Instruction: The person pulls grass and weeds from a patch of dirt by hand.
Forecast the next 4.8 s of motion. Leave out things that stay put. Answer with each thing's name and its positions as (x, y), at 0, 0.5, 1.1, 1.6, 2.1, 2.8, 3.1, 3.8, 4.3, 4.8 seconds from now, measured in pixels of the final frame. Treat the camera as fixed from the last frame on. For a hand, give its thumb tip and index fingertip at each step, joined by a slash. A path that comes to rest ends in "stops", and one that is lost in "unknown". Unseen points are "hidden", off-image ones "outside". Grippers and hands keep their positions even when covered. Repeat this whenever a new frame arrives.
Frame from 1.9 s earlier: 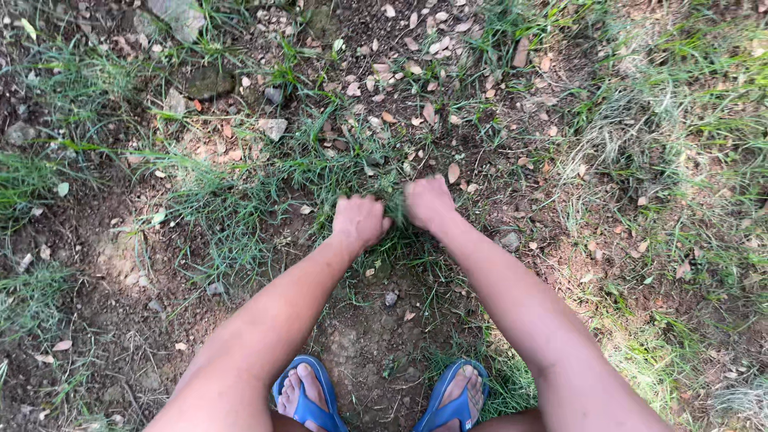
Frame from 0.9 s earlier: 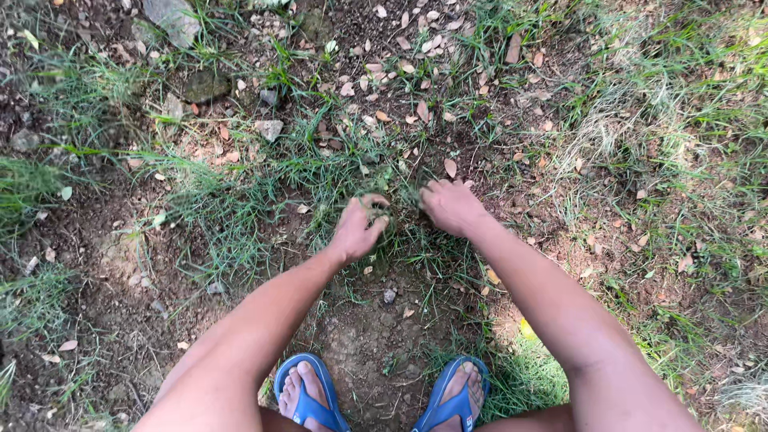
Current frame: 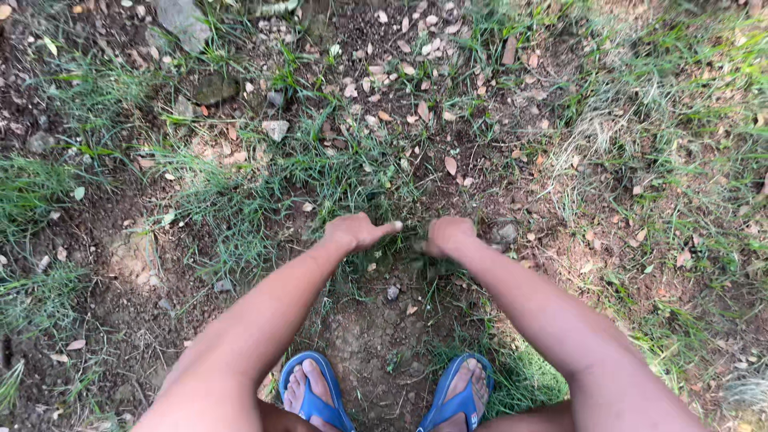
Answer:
bunch of green grass: (396, 238) (398, 235) (421, 240) (389, 203) (400, 209) (378, 194) (371, 182) (381, 158) (381, 162) (372, 156)
left hand: (406, 224)/(368, 239) (385, 242)/(380, 246) (419, 232)/(407, 245) (396, 225)/(375, 231) (378, 229)/(367, 235) (350, 191)/(353, 177) (354, 197)/(345, 200) (372, 168)/(361, 141) (360, 166)/(352, 168) (359, 156)/(349, 174)
right hand: (423, 250)/(443, 240) (426, 238)/(438, 244) (397, 308)/(406, 298) (476, 253)/(485, 242) (408, 232)/(437, 205) (427, 200)/(390, 181) (400, 187)/(392, 178) (393, 180)/(403, 142) (416, 162)/(415, 156) (412, 174)/(407, 156)

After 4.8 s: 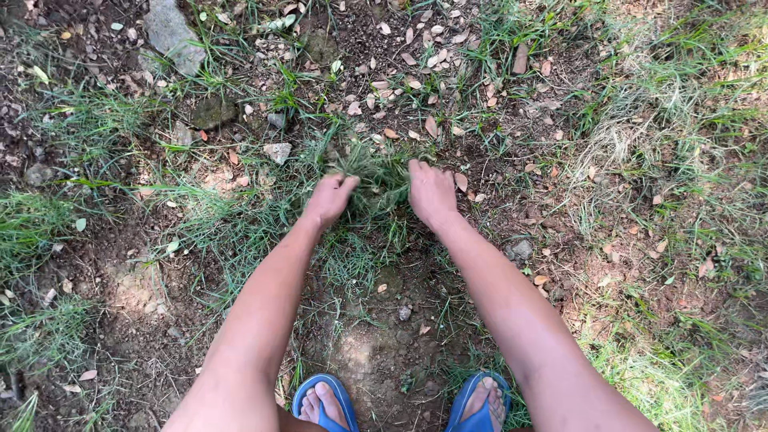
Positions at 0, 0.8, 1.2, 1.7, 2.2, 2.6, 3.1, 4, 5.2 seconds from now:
bunch of green grass: (377, 178) (391, 179) (414, 175) (361, 189) (376, 227) (371, 223) (379, 218) (347, 239) (353, 242)
left hand: (364, 180)/(354, 197) (377, 185)/(351, 163) (391, 176)/(387, 170) (332, 203)/(337, 192) (363, 263)/(361, 259) (361, 250)/(359, 255) (364, 260)/(373, 258) (310, 222)/(308, 212) (344, 254)/(341, 229)
right hand: (419, 193)/(413, 175) (418, 178)/(417, 173) (471, 170)/(469, 163) (401, 210)/(408, 206) (395, 233)/(408, 212) (404, 220)/(399, 219) (406, 224)/(398, 226) (393, 252)/(396, 253) (385, 255)/(389, 255)

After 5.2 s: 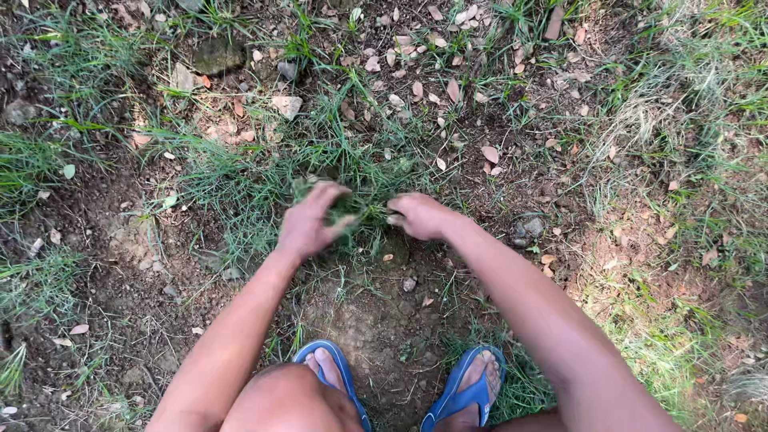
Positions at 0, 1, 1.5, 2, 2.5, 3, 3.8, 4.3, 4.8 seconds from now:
bunch of green grass: (364, 210) (365, 186) (378, 177) (378, 182) (438, 221) (427, 221) (456, 229) (487, 211) (519, 251)
left hand: (355, 220)/(353, 194) (348, 202)/(351, 202) (357, 193)/(364, 163) (344, 213)/(348, 209) (410, 234)/(400, 244) (311, 198)/(298, 184) (462, 236)/(465, 226) (376, 251)/(350, 236) (507, 262)/(493, 247)
right hand: (395, 225)/(398, 226) (381, 188)/(378, 164) (399, 169)/(399, 186) (405, 194)/(417, 203) (465, 268)/(469, 207) (496, 215)/(511, 187) (449, 231)/(457, 208) (474, 216)/(476, 191) (511, 247)/(520, 237)

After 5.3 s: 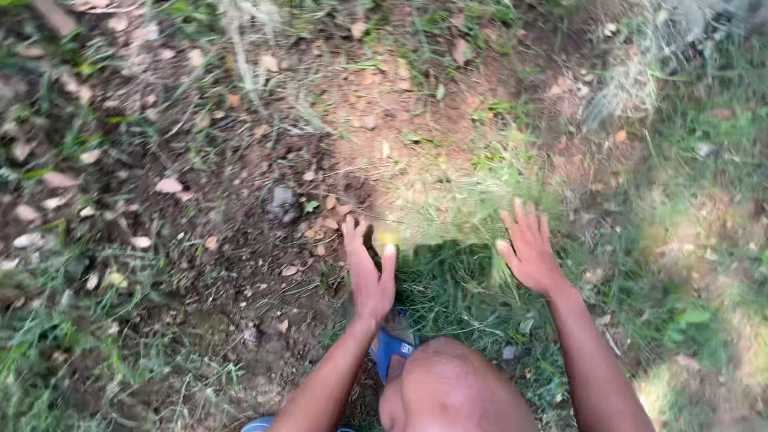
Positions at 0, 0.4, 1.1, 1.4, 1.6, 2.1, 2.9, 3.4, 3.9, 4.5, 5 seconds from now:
left hand: (388, 247)/(366, 222) (485, 240)/(447, 217) (206, 199)/(217, 185) (12, 295)/(6, 292) outside (82, 394)/(64, 387) (102, 376)/(83, 377) (85, 386)/(84, 380) (55, 394)/(68, 402) (30, 380)/(3, 373) (42, 371)/(25, 368)
right hand: (497, 240)/(501, 210) (489, 208)/(516, 184) (376, 227)/(374, 204) (195, 269)/(214, 256) (154, 376)/(167, 359) (128, 324)/(101, 314) (92, 347)/(119, 333) (166, 278)/(161, 267) (92, 341)/(53, 358) (40, 334)/(44, 321) outside

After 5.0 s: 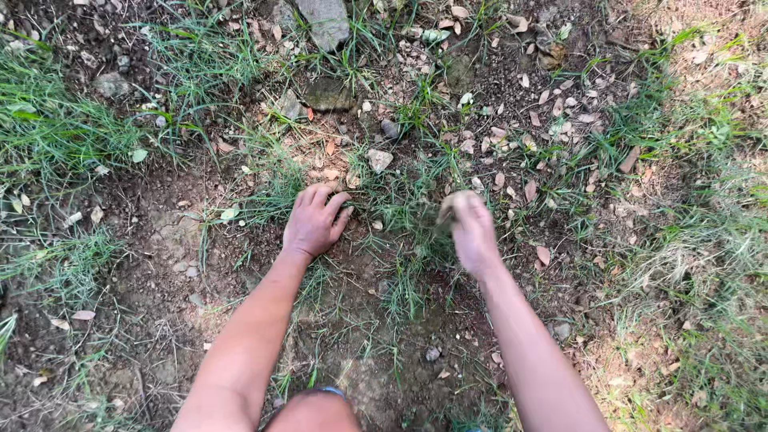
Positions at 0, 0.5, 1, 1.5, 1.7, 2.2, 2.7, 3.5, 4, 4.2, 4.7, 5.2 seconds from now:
spiky grass clump: (413, 112) (413, 112) (413, 112) (413, 112) (413, 112) (413, 112) (413, 112) (413, 112) (413, 112) (413, 112) (425, 92) (420, 96)
left hand: (351, 210)/(347, 196) (349, 211)/(347, 199) (349, 210)/(347, 198) (349, 210)/(345, 197) (350, 212)/(345, 197) (349, 210)/(346, 195) (349, 210)/(345, 195) (349, 209)/(343, 195) (349, 210)/(344, 196) (398, 196)/(394, 196) (415, 109)/(415, 113) (405, 122)/(401, 133)
right hand: (457, 197)/(442, 207) (464, 209)/(476, 192) (477, 157)/(478, 166) (451, 163)/(447, 149) (453, 163)/(445, 153) (401, 194)/(427, 185) (417, 196)/(423, 191) (439, 191)/(443, 191) (433, 183)/(442, 189) (434, 181)/(441, 185) (438, 194)/(443, 184) (440, 195)/(443, 185)

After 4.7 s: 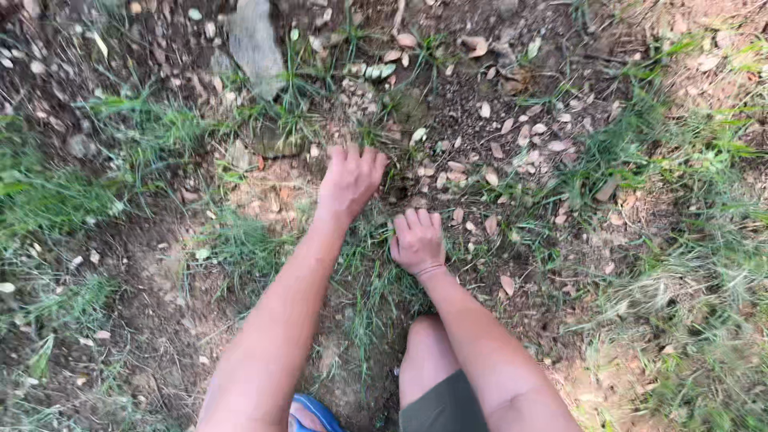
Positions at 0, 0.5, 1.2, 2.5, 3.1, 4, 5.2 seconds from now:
small tuft of green weeds: hidden hidden hidden (416, 166) (438, 170) (422, 127) (404, 137)
spiky grass clump: (372, 144) (368, 148) (364, 148) (358, 150) (376, 145) (347, 152) (365, 170)
left hand: (364, 161)/(365, 164) (355, 175)/(354, 183) (376, 214)/(391, 213) (336, 175)/(344, 164) (371, 144)/(364, 132) (334, 133)/(346, 135) (343, 167)/(351, 159)
right hand: (398, 237)/(401, 229) (399, 240)/(400, 231) (460, 203)/(450, 218) (419, 164)/(423, 156) (431, 158)/(433, 159) (424, 146)/(423, 141) (407, 145)/(405, 149)

